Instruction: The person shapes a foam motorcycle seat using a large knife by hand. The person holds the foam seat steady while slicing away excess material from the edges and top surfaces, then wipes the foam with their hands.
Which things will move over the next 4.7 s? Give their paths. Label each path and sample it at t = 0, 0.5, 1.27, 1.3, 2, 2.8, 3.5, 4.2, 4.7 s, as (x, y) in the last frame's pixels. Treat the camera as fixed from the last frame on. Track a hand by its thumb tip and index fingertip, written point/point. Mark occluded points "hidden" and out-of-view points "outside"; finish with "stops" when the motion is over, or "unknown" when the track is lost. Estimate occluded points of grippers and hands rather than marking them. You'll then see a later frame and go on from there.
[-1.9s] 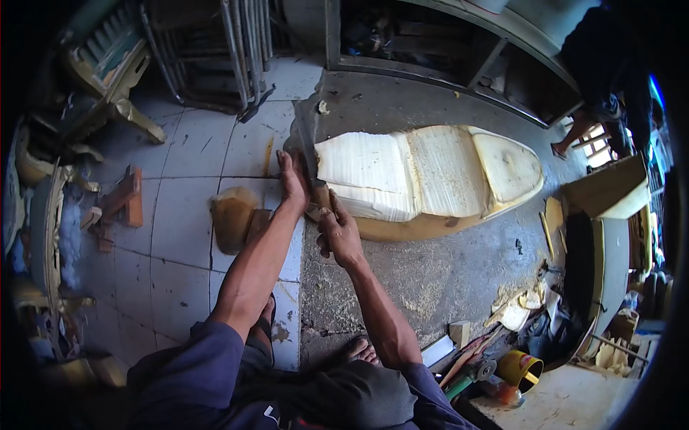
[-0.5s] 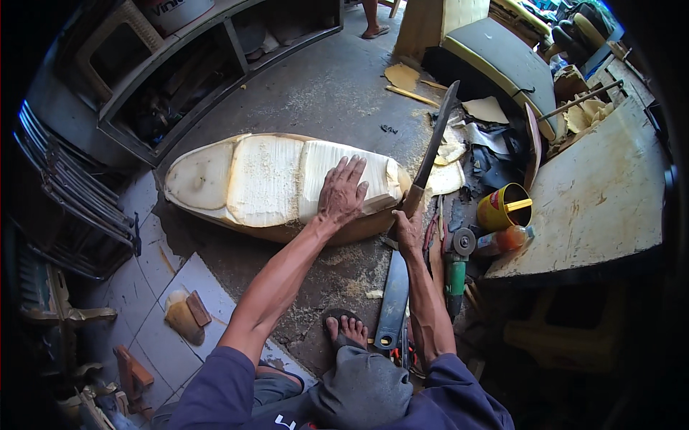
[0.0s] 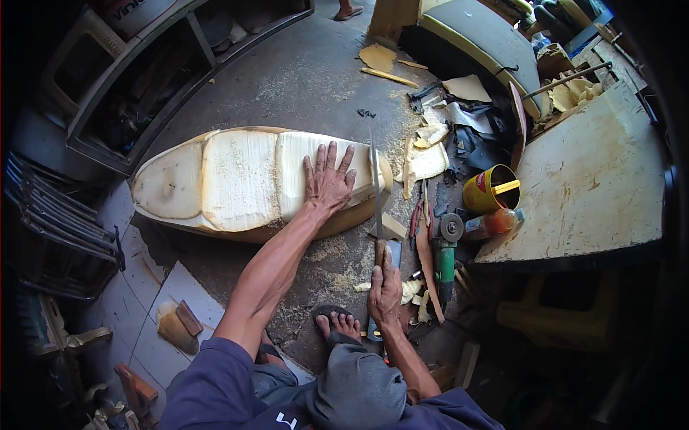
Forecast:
foam motorcycle seat: (262, 183) (263, 183) (268, 183) (268, 183) (273, 182) stops
large knife with wooden handle: (378, 204) (368, 213) (369, 192) (367, 202) (372, 191) (377, 192) (384, 183) (388, 185) (390, 200)
right hand: (376, 270)/(388, 249) (371, 290)/(381, 270) (373, 265)/(384, 244) (372, 278)/(383, 256) (377, 259)/(387, 237) (380, 260)/(388, 238) (385, 240)/(395, 220) (390, 240)/(398, 220) (393, 249)/(401, 231)

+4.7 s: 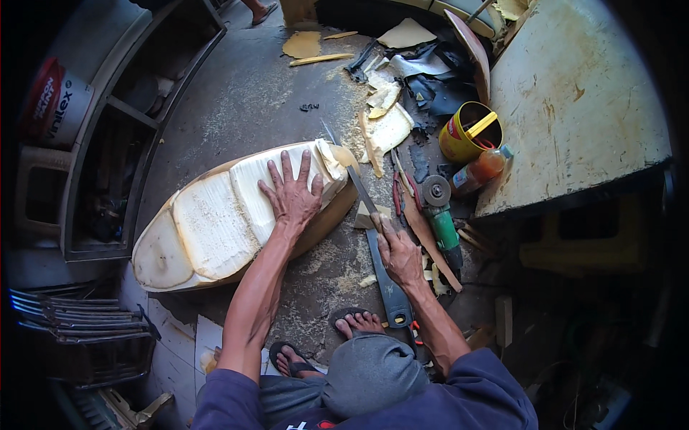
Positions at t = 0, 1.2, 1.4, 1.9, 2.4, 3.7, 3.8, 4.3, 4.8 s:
foam motorcycle seat: (243, 215) (237, 216) (234, 219) (225, 226) stops
large knife with wooden handle: (358, 187) (411, 198) (407, 170) (380, 283) (386, 199) (325, 256) (324, 255) (314, 247) (302, 235)
right hand: (379, 235)/(382, 214) (436, 250)/(433, 232) (443, 254)/(445, 231) (394, 309)/(395, 290) (408, 248)/(412, 222) (373, 300)/(366, 279) (375, 302)/(369, 280) (364, 296)/(357, 273) (352, 282)/(346, 261)

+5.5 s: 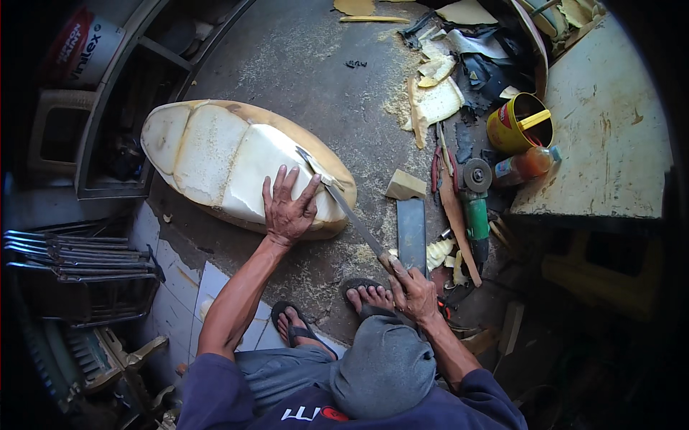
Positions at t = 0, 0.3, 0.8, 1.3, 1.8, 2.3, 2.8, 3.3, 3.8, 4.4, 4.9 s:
foam motorcycle seat: (248, 166) (246, 167) (247, 167) (247, 168) (246, 168) (250, 165) (244, 169) (246, 166) (244, 169) (245, 167) (274, 166)
large knife with wooden handle: (352, 216) (347, 212) (345, 204) (345, 191) (350, 205) (346, 185) (353, 201) (342, 172) (362, 159) (408, 179) (392, 139)
tan and white foam chunk: hidden hidden hidden hidden hidden hidden hidden (339, 169) (347, 157) (386, 121) (409, 116)
right hand: (388, 271)/(387, 251) (384, 267)/(384, 246) (384, 265)/(384, 245) (377, 251)/(377, 229) (381, 263)/(382, 240) (379, 248)/(380, 226) (383, 253)/(384, 231) (373, 228)/(373, 207) (376, 192)/(380, 173) (412, 241)/(422, 224) (378, 190)/(393, 174)

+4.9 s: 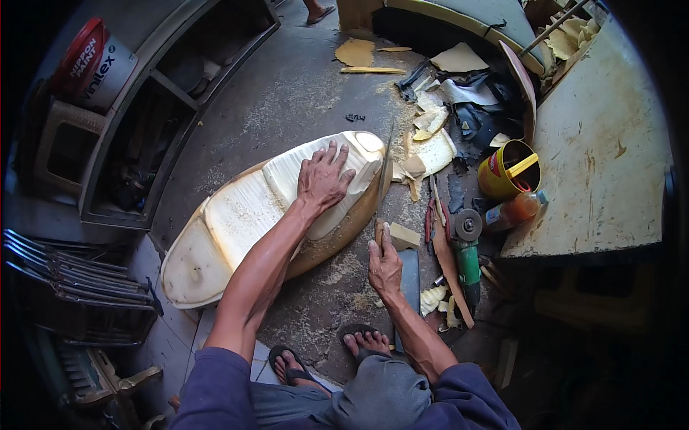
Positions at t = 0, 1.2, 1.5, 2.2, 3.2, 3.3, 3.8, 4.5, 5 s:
foam motorcycle seat: (271, 218) (308, 246) (310, 246) (305, 243) stops
large knife with wooden handle: (382, 193) (333, 173) (332, 173) (326, 154) (327, 140) (327, 153) (348, 169) (328, 164) (323, 159)
white foam strip: hidden hidden hidden hidden hidden (322, 138) (350, 127) (354, 131) (354, 131)
left hand: (346, 173)/(339, 146) (319, 150)/(308, 132) (315, 150)/(308, 132) (315, 152)/(306, 134) (319, 152)/(311, 132) (315, 153)/(307, 133) stops
right hand: (369, 243)/(383, 226) (358, 237)/(359, 215) (361, 238)/(363, 218) (352, 215)/(355, 194) (353, 200)/(356, 181) (353, 205)/(355, 187) (369, 213)/(373, 196) (359, 225)/(361, 206) (349, 215)/(353, 192)

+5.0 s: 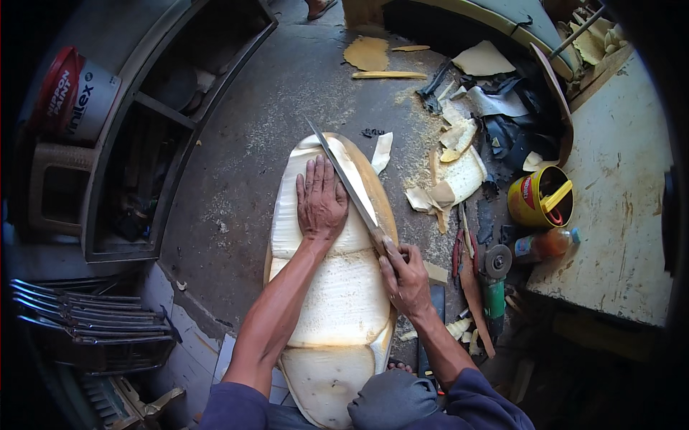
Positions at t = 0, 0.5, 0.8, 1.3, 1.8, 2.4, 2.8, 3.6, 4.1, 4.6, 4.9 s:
large knife with wooden handle: (354, 193) (351, 176) (353, 185) (352, 164) (358, 173) (369, 192) (365, 185) (360, 165) (364, 164) stops
small curled foam slice: hidden hidden hidden (348, 148) (346, 149) (375, 101) (390, 87) stops
right hand: (384, 259)/(389, 235) (382, 240)/(384, 217) (380, 243)/(384, 222) (375, 228)/(379, 205) (377, 228)/(383, 207) (392, 256)/(398, 237) (394, 243)/(396, 223) (387, 216)/(389, 197) (385, 209)/(387, 191) stops

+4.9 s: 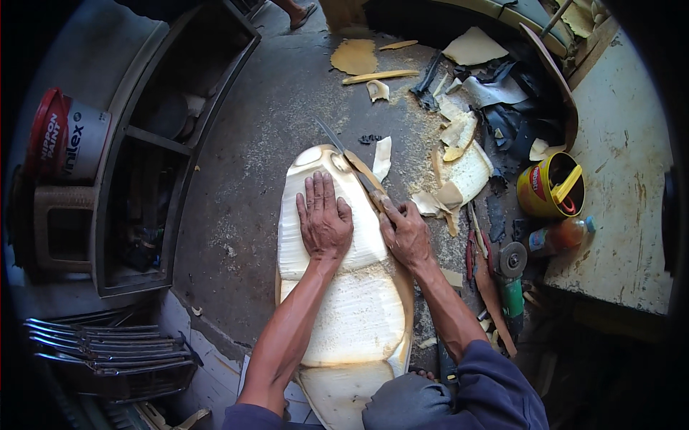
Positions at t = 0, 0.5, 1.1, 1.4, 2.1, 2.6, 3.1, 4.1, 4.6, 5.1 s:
foam motorcycle seat: (343, 290) (339, 289) (347, 296) (343, 298) (358, 288) (331, 320) (295, 330) (279, 356) (282, 353) (281, 350)
large knife with wooden handle: (360, 174) (370, 184) (456, 192) (454, 186) stops
hand saw with wide blue-grey blade: (445, 360) (445, 360) (445, 360) (439, 336) (447, 330) (438, 335) (438, 335) (440, 306) (451, 298) (421, 339)
left hand: (338, 201)/(324, 175) (338, 196)/(323, 170) (341, 201)/(327, 173) (346, 219)/(327, 191) (306, 323)/(304, 314) (279, 340)/(284, 334) (236, 345)/(240, 340) (316, 357)/(293, 333) (314, 351)/(297, 325) (284, 356)/(264, 338)
right hand: (382, 217)/(383, 197) (389, 215)/(385, 194) (460, 283)/(467, 262) (437, 347)/(453, 319) (455, 313)/(480, 288) (354, 170)/(361, 160) (484, 236)/(495, 217) (443, 326)/(460, 299) (466, 311)/(477, 287) (440, 329)/(438, 305)

